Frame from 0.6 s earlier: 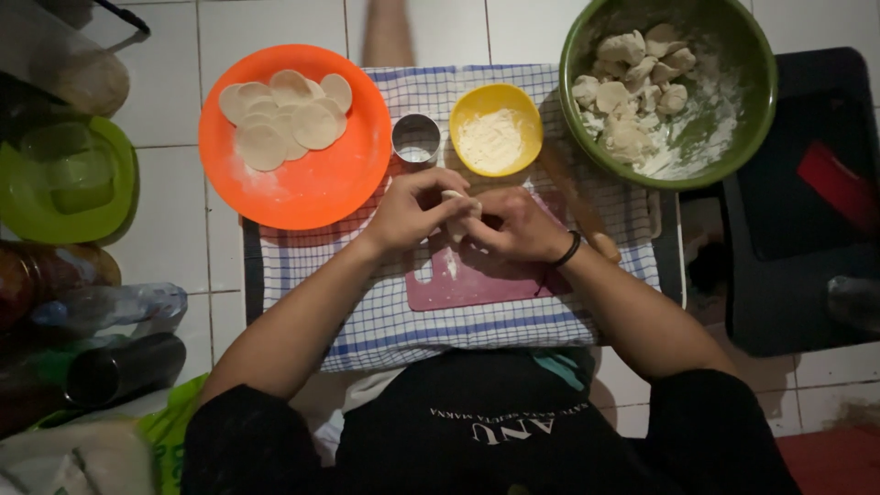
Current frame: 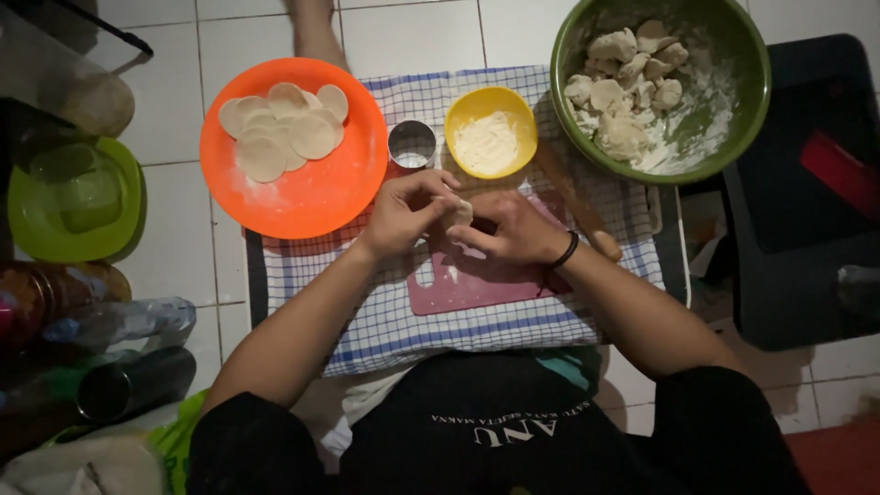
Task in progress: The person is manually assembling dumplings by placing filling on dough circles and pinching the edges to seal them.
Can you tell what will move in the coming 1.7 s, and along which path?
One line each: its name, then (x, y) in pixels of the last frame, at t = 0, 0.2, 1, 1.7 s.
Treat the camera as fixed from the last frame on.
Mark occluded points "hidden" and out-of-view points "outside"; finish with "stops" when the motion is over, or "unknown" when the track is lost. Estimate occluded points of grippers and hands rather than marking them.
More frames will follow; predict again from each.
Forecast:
round dough wrapper: (459, 212) (457, 206) (452, 198) (453, 193)

